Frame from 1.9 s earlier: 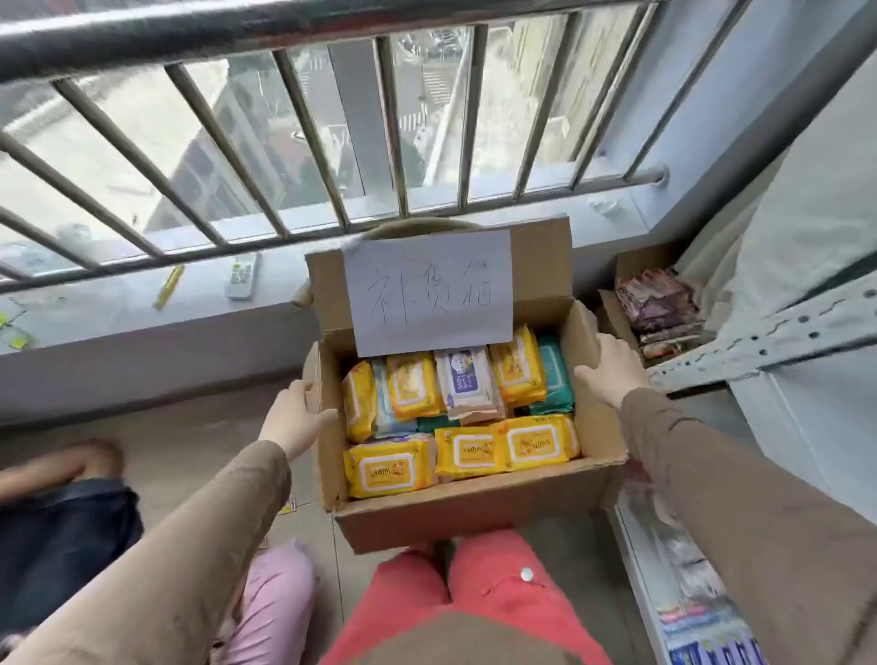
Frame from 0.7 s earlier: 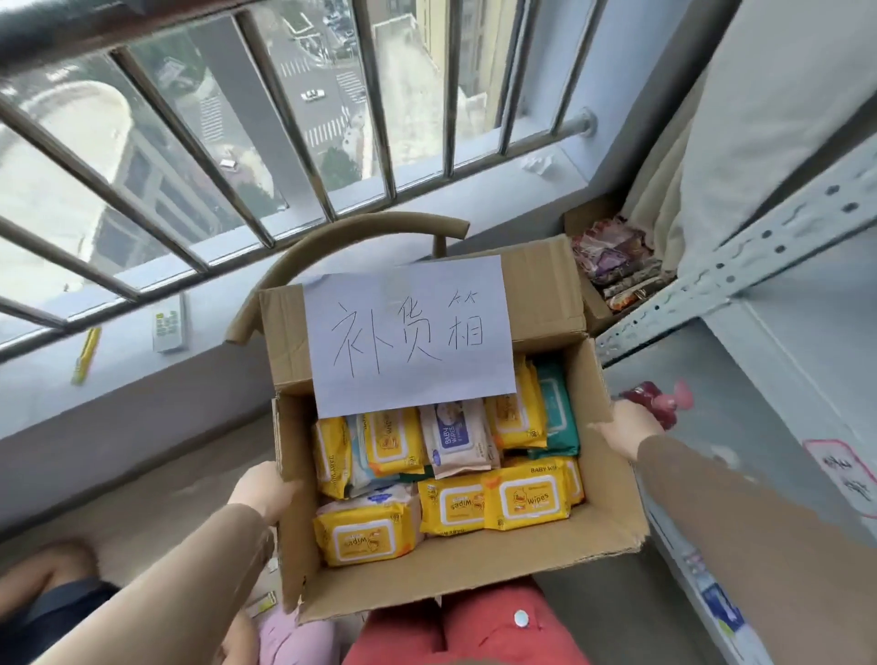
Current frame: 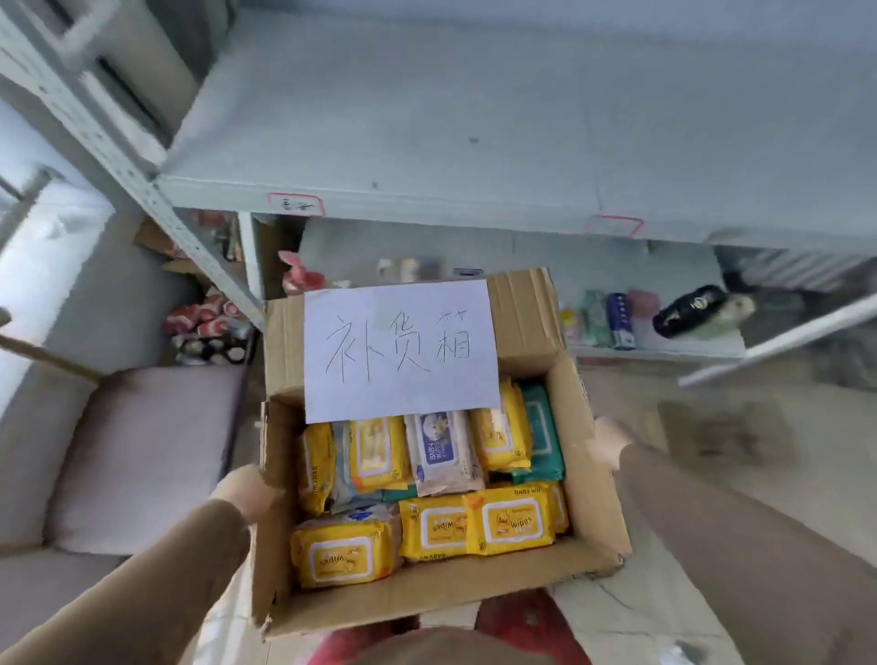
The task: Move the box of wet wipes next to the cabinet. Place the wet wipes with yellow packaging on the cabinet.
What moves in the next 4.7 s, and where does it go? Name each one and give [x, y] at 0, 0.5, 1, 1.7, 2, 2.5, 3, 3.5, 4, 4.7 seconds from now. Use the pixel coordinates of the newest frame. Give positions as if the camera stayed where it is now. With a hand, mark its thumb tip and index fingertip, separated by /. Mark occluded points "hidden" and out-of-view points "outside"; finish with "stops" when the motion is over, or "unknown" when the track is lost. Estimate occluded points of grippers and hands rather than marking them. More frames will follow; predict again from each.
cardboard box with paper sign: [438, 470] [695, 481] [798, 442] [798, 431] [785, 425] [764, 423] stops
yellow wet wipes pack: [328, 485] [598, 436] [701, 397] [723, 409] [716, 409] [700, 408] [723, 405] [689, 421] [731, 421] [681, 314]
yellow wet wipes pack: [383, 463] [649, 445] [746, 412] [759, 412] [747, 407] [728, 405] [750, 401] [734, 404] [791, 415] [802, 286]
yellow wet wipes pack: [363, 562] [580, 519] [681, 474] [720, 479] [715, 472] [698, 468] [719, 463] stops
yellow wet wipes pack: [451, 523] [705, 537] [802, 486] [812, 466] [799, 458] [776, 457] stops
yellow wet wipes pack: [495, 425] [777, 474] [874, 443] [847, 417] [828, 408] [805, 409] stops
yellow wet wipes pack: [516, 505] [750, 565] [844, 529] [838, 487] [824, 473] [800, 471] stops
pink wet wipes pack: [442, 452] [704, 468] [804, 434] [801, 421] [786, 413] [763, 412] stops

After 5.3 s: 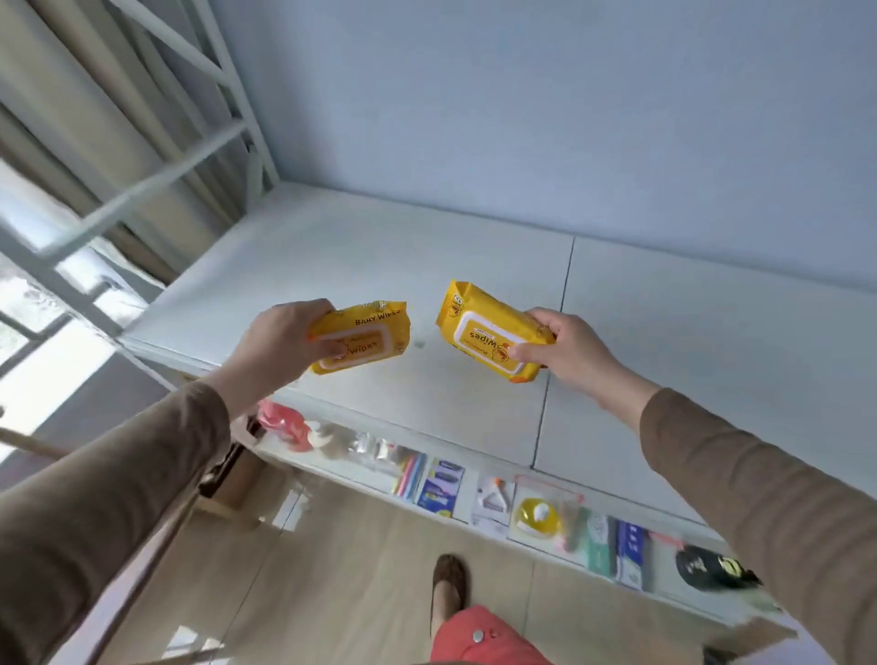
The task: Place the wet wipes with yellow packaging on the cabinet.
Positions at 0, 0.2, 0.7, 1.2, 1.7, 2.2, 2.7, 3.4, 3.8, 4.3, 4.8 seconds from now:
yellow wet wipes pack: [359, 337] [320, 270] [298, 187] [313, 177] [317, 177] [317, 169] stops
yellow wet wipes pack: [493, 332] [439, 260] [372, 189] [369, 180] [376, 184] stops
left hand: [339, 348]/[331, 329] [303, 278]/[293, 263] [287, 191]/[280, 178] [301, 175]/[304, 161] [310, 184]/[312, 158] [328, 179]/[332, 150] [496, 309]/[509, 290] outside outside outside outside
right hand: [507, 356]/[510, 335] [450, 272]/[458, 259] [381, 200]/[387, 184] [373, 183]/[393, 181] [376, 188]/[397, 185] [394, 205]/[417, 201] [555, 356]/[571, 343] outside outside outside outside

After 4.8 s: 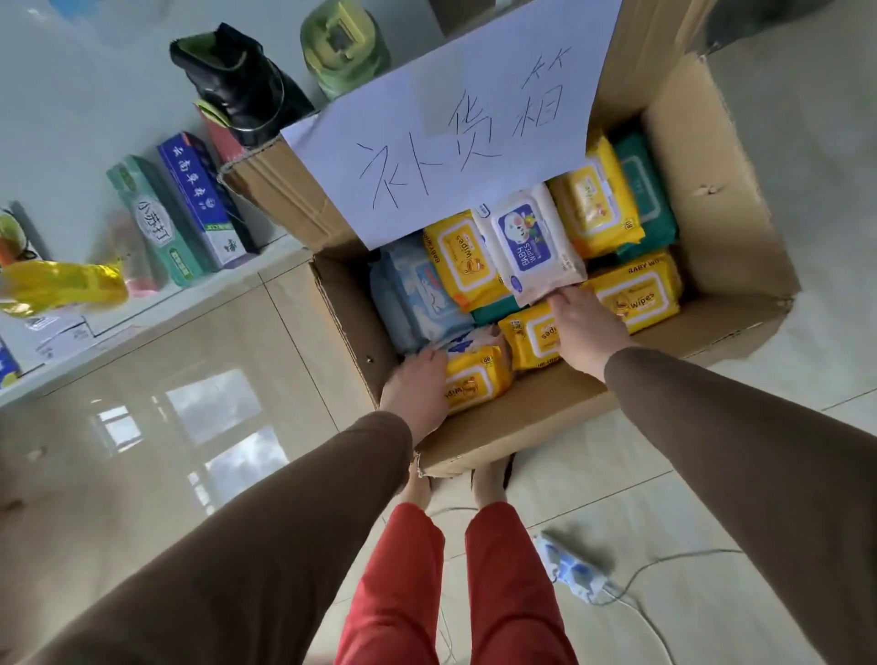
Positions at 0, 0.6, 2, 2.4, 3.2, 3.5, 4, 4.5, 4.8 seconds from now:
left hand: [440, 391]/[445, 359] [462, 394]/[455, 364] unknown
right hand: [569, 330]/[558, 307] [564, 356]/[551, 326] unknown

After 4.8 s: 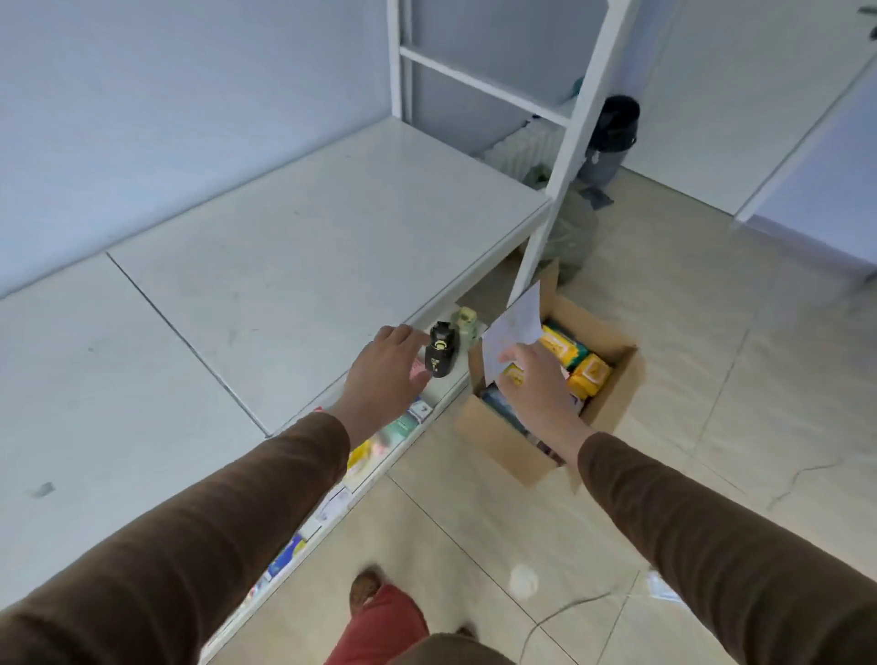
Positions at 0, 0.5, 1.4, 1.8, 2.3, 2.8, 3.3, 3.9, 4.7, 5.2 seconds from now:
yellow wet wipes pack: [520, 385] [520, 385] [520, 385] [526, 389] [533, 399] [538, 385] [448, 465] outside outside outside
yellow wet wipes pack: [558, 346] [558, 346] [558, 346] [552, 344] [549, 347] [561, 347] [468, 366] [137, 416] outside outside
left hand: [428, 370]/[428, 341] [519, 364]/[516, 352] [524, 388]/[513, 377] [528, 386]/[507, 375] [540, 395]/[509, 389] [540, 388]/[528, 387] [449, 474]/[429, 472] outside outside outside
right hand: [502, 374]/[500, 363] [582, 366]/[584, 352] [575, 361]/[582, 357] [556, 347]/[565, 342] [549, 351]/[553, 346] [571, 351]/[571, 343] [495, 373]/[479, 357] [152, 432]/[147, 409] outside outside

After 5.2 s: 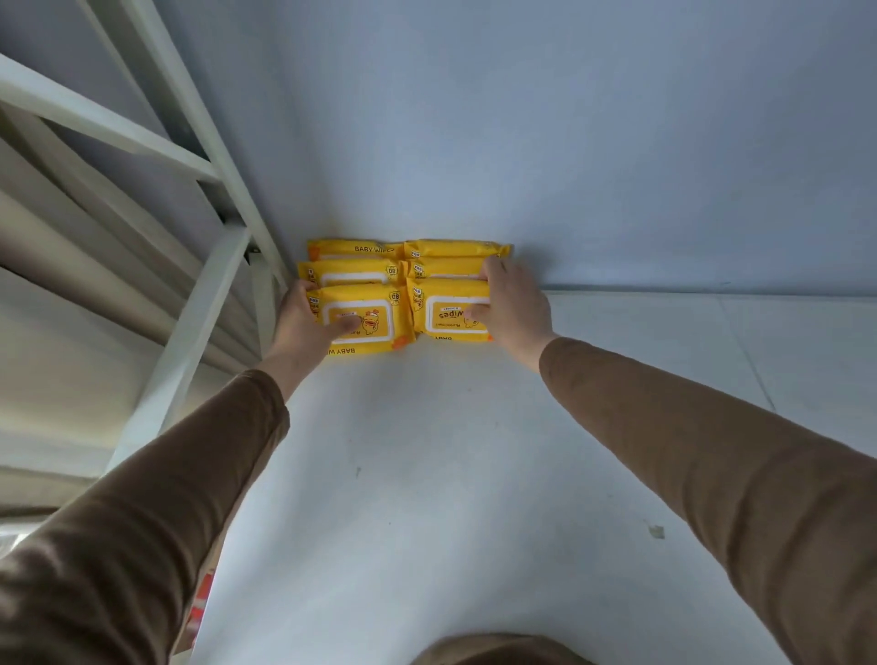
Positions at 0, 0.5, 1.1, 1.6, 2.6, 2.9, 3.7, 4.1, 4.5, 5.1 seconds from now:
yellow wet wipes pack: [359, 319] [345, 303] stops
yellow wet wipes pack: outside outside outside outside outside outside outside outside outside [537, 526]
yellow wet wipes pack: outside outside outside outside outside outside outside outside outside [621, 448]
left hand: [361, 318]/[322, 286] [421, 328]/[404, 284] outside outside outside outside outside outside outside [517, 531]/[497, 521]
right hand: [467, 308]/[485, 284] [533, 330]/[547, 301] outside outside outside outside outside outside outside [702, 478]/[695, 450]

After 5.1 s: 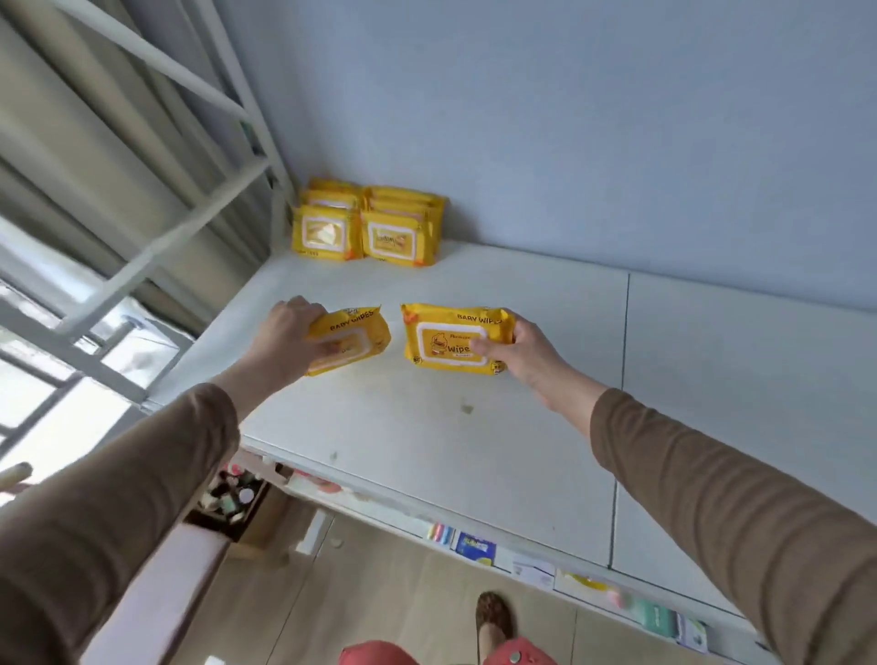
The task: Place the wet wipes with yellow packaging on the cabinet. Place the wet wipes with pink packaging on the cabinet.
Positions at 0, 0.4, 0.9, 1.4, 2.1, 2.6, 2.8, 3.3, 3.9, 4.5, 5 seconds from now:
yellow wet wipes pack: [345, 340] [311, 269] [310, 232] [304, 228] hidden hidden hidden hidden hidden hidden hidden
yellow wet wipes pack: [458, 339] [401, 276] [410, 265] [416, 258] [416, 258] hidden hidden hidden hidden hidden hidden
left hand: [337, 345]/[323, 332] [307, 276]/[300, 264] [315, 237]/[313, 219] [320, 240]/[338, 205] [655, 571]/[685, 544] outside outside outside outside outside outside
right hand: [468, 339]/[473, 322] [390, 267]/[398, 254] [384, 255]/[412, 244] [404, 274]/[430, 264] outside/[752, 664] outside outside outside outside outside outside

